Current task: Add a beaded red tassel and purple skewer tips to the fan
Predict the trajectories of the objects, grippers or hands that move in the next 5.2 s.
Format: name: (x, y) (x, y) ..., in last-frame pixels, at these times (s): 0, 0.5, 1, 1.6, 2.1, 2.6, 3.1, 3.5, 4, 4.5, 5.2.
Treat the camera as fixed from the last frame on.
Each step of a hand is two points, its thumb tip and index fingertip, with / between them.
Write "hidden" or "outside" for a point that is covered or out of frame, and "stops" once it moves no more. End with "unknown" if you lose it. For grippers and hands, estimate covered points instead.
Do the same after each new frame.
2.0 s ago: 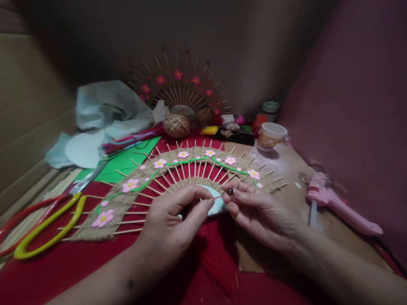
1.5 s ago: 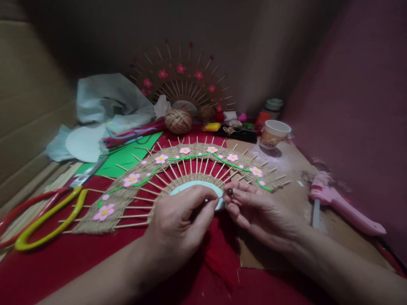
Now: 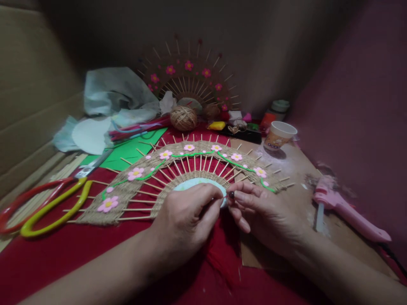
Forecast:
red thread tassel: (219, 256) (220, 257) (221, 256) (220, 256) (220, 255) (221, 256) (221, 257) (221, 258) (224, 259) (212, 290) (211, 258)
dark purple bead: (231, 195) (230, 197) (228, 200) (228, 199) (229, 198) (227, 200) (228, 204) (227, 205) (229, 209) (220, 214) (206, 222)
left hand: (219, 202)/(225, 207) (220, 204)/(223, 210) (222, 205)/(224, 213) (222, 206)/(226, 196) (220, 203)/(223, 209) (221, 206)/(223, 211) (226, 212)/(229, 207) (226, 213)/(227, 217) (221, 211)/(223, 214) (211, 222)/(229, 225) (206, 166)/(209, 173)
right hand: (234, 194)/(231, 194) (232, 195)/(228, 195) (229, 198)/(226, 197) (229, 199)/(227, 197) (231, 198)/(228, 197) (230, 201)/(228, 197) (230, 203)/(231, 208) (231, 196)/(237, 209) (261, 179)/(262, 190) (273, 170)/(268, 180) (241, 164)/(238, 158)

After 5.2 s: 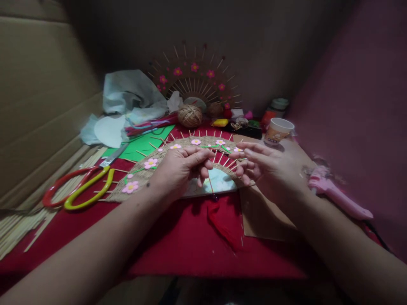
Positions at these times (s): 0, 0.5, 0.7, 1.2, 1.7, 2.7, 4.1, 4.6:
red thread tassel: (219, 222) (214, 224) (220, 222) (232, 210) (234, 216) (226, 216) (230, 217) (230, 217)
dark purple bead: (214, 197) (206, 197) (215, 188) (215, 185) (210, 179) (212, 200) (213, 205) (213, 205)
left hand: (214, 152)/(216, 158) (207, 142)/(213, 146) (199, 140)/(204, 143) (197, 140)/(201, 142) (190, 136)/(195, 138) (204, 159)/(203, 164) (87, 136)/(89, 135) (100, 144)/(101, 141)
right hand: (242, 149)/(240, 146) (216, 192)/(204, 180) (218, 196)/(204, 181) (219, 183)/(204, 184) (220, 190)/(207, 185) (230, 224)/(237, 235) (225, 191)/(233, 190) (224, 187)/(230, 191)

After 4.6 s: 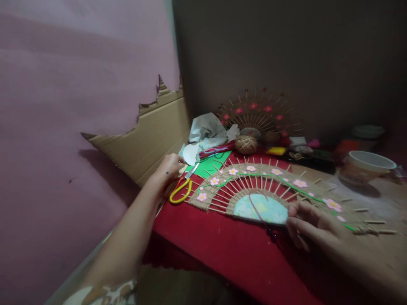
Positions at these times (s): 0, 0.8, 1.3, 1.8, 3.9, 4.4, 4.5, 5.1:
left hand: (188, 161)/(187, 160) (196, 167)/(195, 164) (200, 162)/(199, 158) (203, 168)/(202, 165) (199, 153)/(199, 150) (199, 158)/(197, 154) unknown
right hand: (283, 216)/(290, 223) (288, 220)/(284, 214) (289, 217)/(283, 209) (291, 217)/(285, 211) unknown

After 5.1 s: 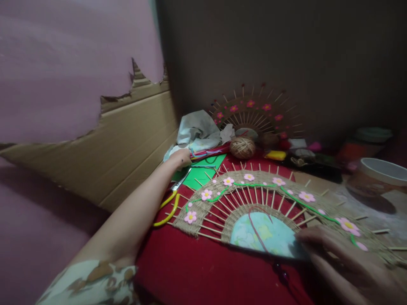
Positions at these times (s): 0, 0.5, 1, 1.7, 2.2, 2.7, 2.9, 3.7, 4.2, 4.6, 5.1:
red thread tassel: (294, 292) (294, 292) (294, 292) (294, 292) (294, 292) (294, 292) (294, 292) (294, 292) (286, 269) (295, 271) (295, 269)
dark purple bead: (277, 268) (277, 268) (277, 268) (277, 268) (277, 268) (277, 268) (277, 268) (277, 268) (277, 268) (285, 271) (286, 267)
small green paper strip: hidden hidden hidden (311, 226) (313, 229) (313, 235) (313, 235) (307, 239) (283, 204) (297, 229) (296, 242)
left hand: (193, 162)/(190, 159) (192, 163)/(189, 160) (205, 157)/(204, 159) (314, 233)/(316, 220) (315, 233)/(307, 232) (313, 250)/(318, 250) (314, 252)/(318, 255) (318, 248)/(302, 252) (287, 209)/(278, 215) (300, 234)/(293, 237) (302, 256)/(301, 260)
right hand: (308, 248)/(300, 242) (309, 246)/(300, 243) (312, 241)/(302, 239) (318, 222)/(314, 233) (314, 232)/(315, 238) (314, 244)/(317, 248) (312, 246)/(315, 250) (311, 244)/(312, 250) (310, 287)/(301, 288) (306, 281)/(303, 284) (302, 282)/(295, 277)

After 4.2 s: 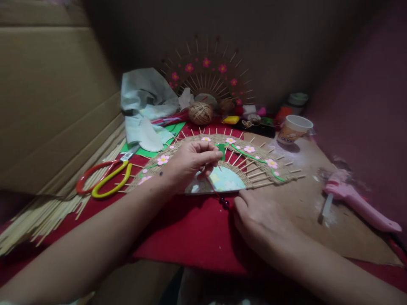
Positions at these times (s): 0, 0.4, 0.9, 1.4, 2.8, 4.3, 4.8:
red thread tassel: (231, 206) (236, 205) (237, 205) (238, 202) (241, 201) (239, 204) (236, 204)
small green paper strip: (221, 151) (231, 168) (231, 180) (233, 184) (235, 195) (233, 199) (234, 198)
left hand: (224, 155)/(217, 161) (232, 172)/(228, 175) (234, 188)/(233, 190) (234, 189)/(235, 195) (234, 200)/(230, 212) (230, 207)/(221, 210) (230, 206)/(222, 208)

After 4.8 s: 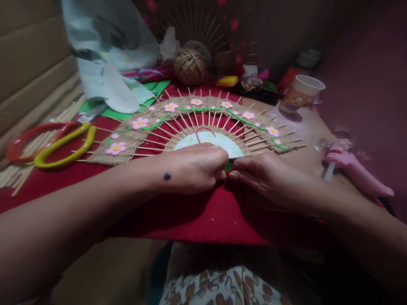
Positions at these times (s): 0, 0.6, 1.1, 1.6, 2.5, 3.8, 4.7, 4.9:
left hand: (224, 176)/(213, 179) (221, 175)/(216, 179) (223, 178)/(215, 181) (219, 179)/(221, 183) (223, 181)/(222, 184) (231, 178)/(218, 193) (229, 175)/(216, 189) (227, 176)/(217, 189)
right hand: (229, 176)/(236, 187) (228, 173)/(230, 186) (232, 175)/(240, 188) (231, 172)/(240, 185) (232, 179)/(247, 188) (236, 177)/(246, 186) (236, 173)/(247, 181) (235, 173)/(247, 182)

